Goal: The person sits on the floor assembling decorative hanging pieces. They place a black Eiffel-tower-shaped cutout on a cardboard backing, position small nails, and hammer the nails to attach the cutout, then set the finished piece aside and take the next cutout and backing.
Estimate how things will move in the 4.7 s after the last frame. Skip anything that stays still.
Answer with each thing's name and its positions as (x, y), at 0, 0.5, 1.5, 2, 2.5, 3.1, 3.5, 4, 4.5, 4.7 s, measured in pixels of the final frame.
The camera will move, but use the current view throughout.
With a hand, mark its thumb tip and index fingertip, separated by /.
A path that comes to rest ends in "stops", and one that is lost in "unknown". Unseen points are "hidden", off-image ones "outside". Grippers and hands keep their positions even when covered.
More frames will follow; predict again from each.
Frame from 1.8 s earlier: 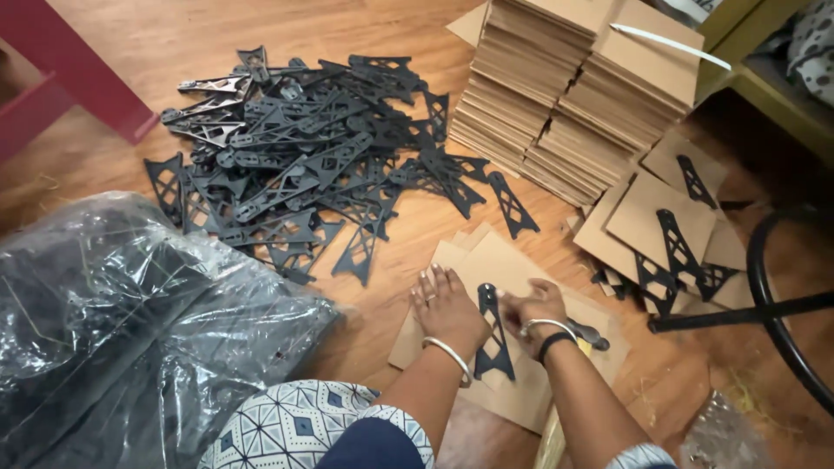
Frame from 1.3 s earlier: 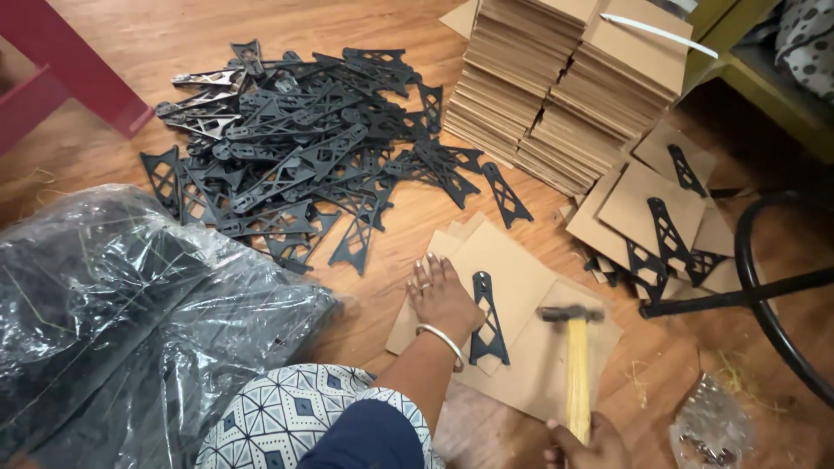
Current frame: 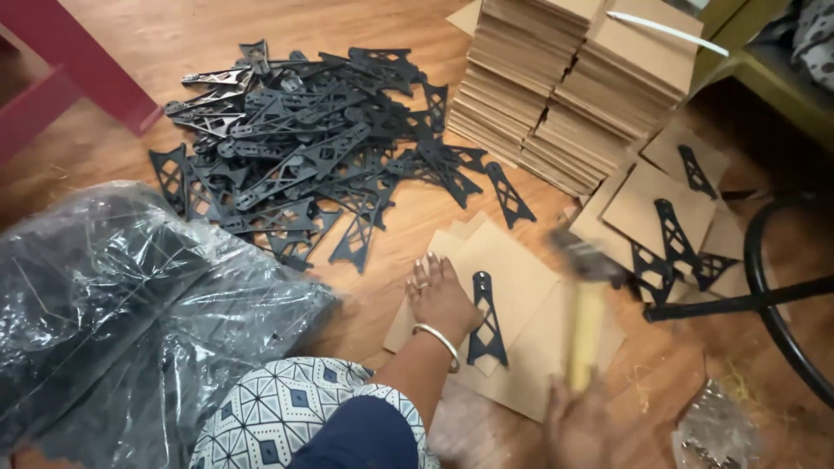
hammer with wooden handle: (585, 332) (588, 344) (584, 341) (589, 372) (567, 352) (617, 350) (601, 372) (584, 397) (594, 358) (594, 358)
black Eiffel tower cutout: (486, 322) (481, 302) hidden hidden hidden hidden hidden hidden (700, 282) (678, 220)
brown cardboard backing: (502, 289) (487, 289) (510, 299) (499, 309) (493, 311) (495, 308) (500, 304) (508, 301) (673, 259) (665, 199)
left hand: (479, 310)/(437, 254) (516, 338)/(498, 284) (459, 279)/(457, 254) (486, 369)/(451, 287) (485, 369)/(447, 288) (484, 368)/(448, 288) (488, 365)/(451, 284) (493, 323)/(473, 300) (462, 242)/(446, 229) (457, 225)/(446, 215)
right hand: (559, 381)/(591, 363) (542, 373)/(571, 382) (543, 373)/(566, 379) (579, 428)/(599, 413) (554, 408)/(576, 398) (576, 401)/(605, 389) unknown

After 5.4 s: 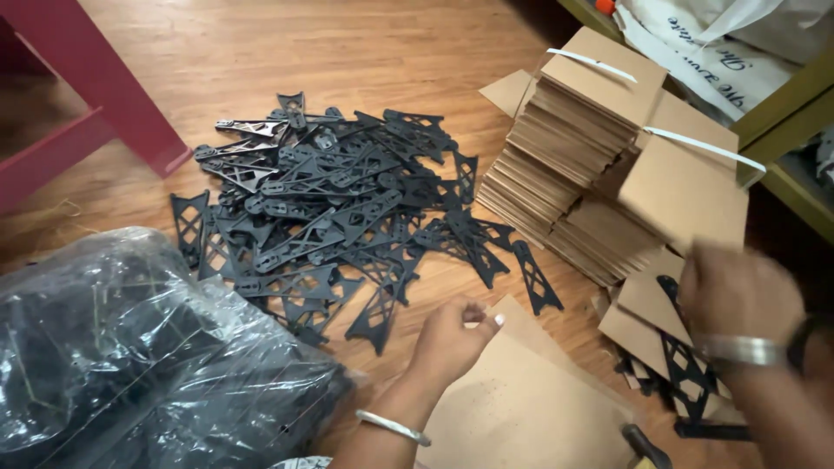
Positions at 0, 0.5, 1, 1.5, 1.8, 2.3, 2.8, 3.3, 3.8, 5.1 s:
brown cardboard backing: (684, 193) (545, 430) (523, 417) (532, 421) (536, 431) (560, 450) outside outside (580, 467) (551, 437)
black Eiffel tower cutout: hidden hidden hidden hidden hidden (314, 283) (491, 457) (501, 443) outside (523, 446)
black Eiffel tower cutout: hidden hidden hidden hidden hidden hidden (494, 430) (438, 359) (330, 303) (330, 303)
black Eiffel tower cutout: (377, 317) (402, 292) (408, 335) stops
left hand: (498, 320)/(482, 312) (415, 325)/(392, 309) (348, 321)/(334, 311) (338, 295)/(324, 273) (339, 298)/(313, 282) (331, 286)/(295, 266) (491, 457)/(495, 399) (437, 394)/(442, 348) outside/(510, 405) (486, 461)/(499, 385)
right hand: (693, 259)/(700, 275) outside/(534, 456) outside outside outside outside outside outside/(525, 468) outside outside

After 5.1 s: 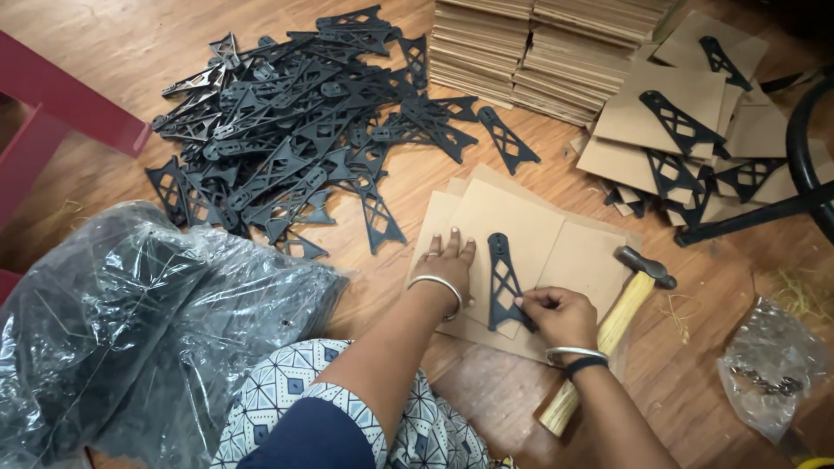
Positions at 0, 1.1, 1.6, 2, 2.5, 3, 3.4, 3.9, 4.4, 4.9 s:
left hand: (469, 301)/(472, 238) (486, 299)/(480, 239) (481, 307)/(477, 232) (482, 308)/(479, 234) (483, 309)/(480, 234) (483, 310)/(480, 234) (483, 309)/(475, 232) (493, 279)/(454, 221) stops
right hand: (520, 301)/(527, 298) (511, 299)/(516, 300) (508, 301)/(515, 304) (509, 300)/(515, 302) (509, 301)/(515, 305) (510, 302)/(517, 304) (509, 301)/(516, 304) (508, 301)/(516, 305) (719, 366)/(730, 363) (751, 373)/(772, 379)

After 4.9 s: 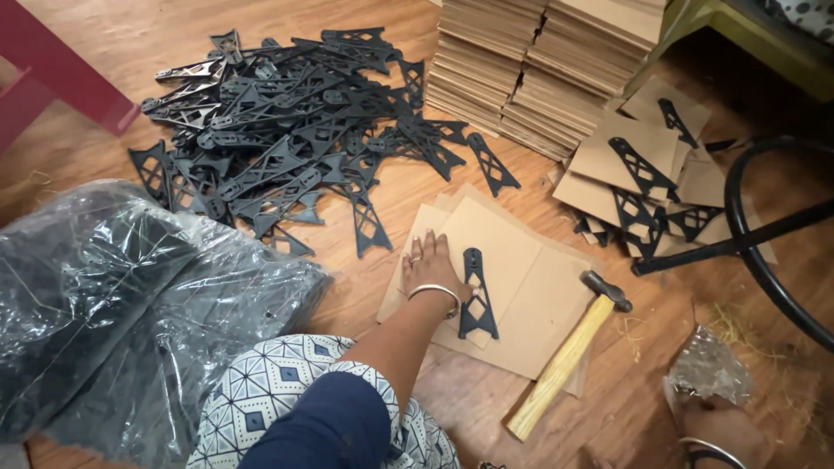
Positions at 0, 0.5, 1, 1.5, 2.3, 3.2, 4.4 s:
hammer with wooden handle: (569, 354) (569, 354) (569, 354) (569, 354) (569, 354) (612, 358) (527, 278)
right hand: (688, 394)/(705, 400) (686, 385)/(705, 398) (577, 300)/(575, 294) (482, 250)/(482, 248) (476, 249)/(475, 246) (592, 387)/(597, 386) (514, 316)/(534, 299)

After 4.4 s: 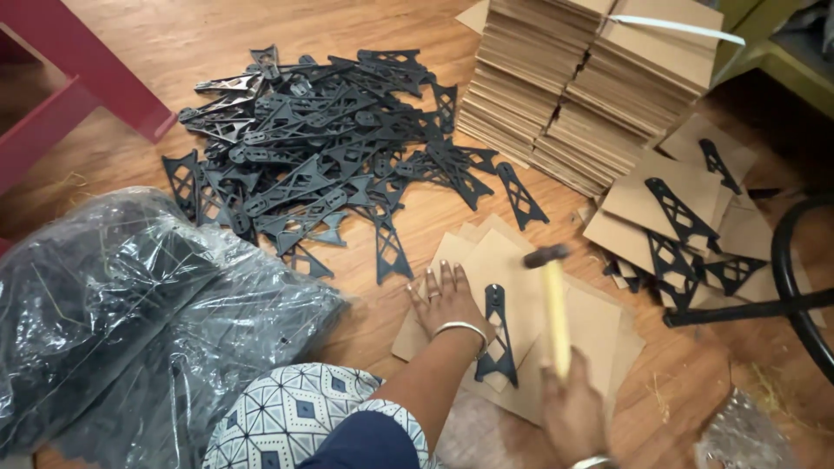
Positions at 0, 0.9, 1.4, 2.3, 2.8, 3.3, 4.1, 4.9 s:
hammer with wooden handle: (558, 326) (564, 379) (564, 379) (564, 379) (564, 379) (564, 379) (572, 371) (557, 357)
small metal nail: hidden hidden hidden (528, 308) (515, 300) (504, 296) stops
right hand: (541, 366)/(562, 348) (650, 422)/(655, 417) (735, 466)/outside (535, 309)/(531, 307) (519, 299)/(516, 299) (510, 294)/(510, 295) (551, 401)/(571, 410) (561, 410)/(596, 387)

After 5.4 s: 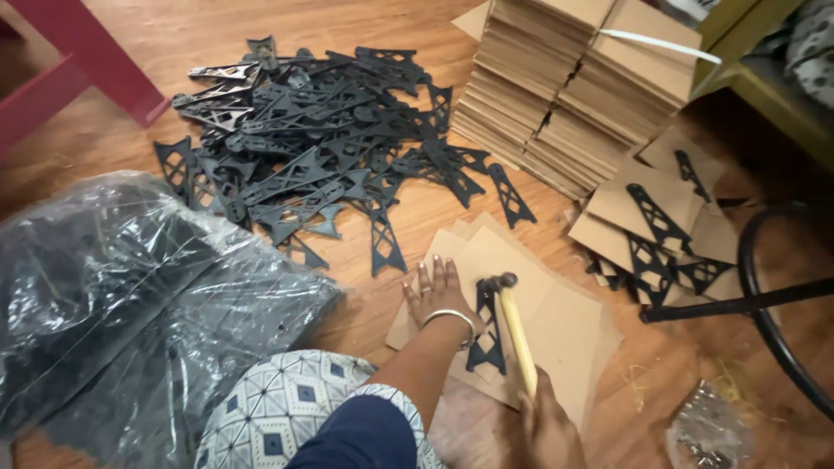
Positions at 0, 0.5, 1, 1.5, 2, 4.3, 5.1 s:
hammer with wooden handle: (520, 345) (562, 333) (580, 346) (581, 354) hidden hidden hidden
brown cardboard backing: (493, 300) (495, 306) (489, 300) (501, 288) (493, 320) (571, 331) (639, 192)
black Eiffel tower cutout: (486, 330) (492, 332) (490, 319) hidden hidden (594, 352) (655, 189)
left hand: (478, 329)/(444, 257) (488, 332)/(448, 262) (515, 365)/(511, 325) (465, 286)/(459, 254) (487, 367)/(448, 291) (496, 282)/(482, 269) (463, 243)/(443, 238)
right hand: (526, 402)/(540, 374) (543, 388)/(563, 361) (538, 364)/(552, 364) (540, 367)/(553, 366) unknown

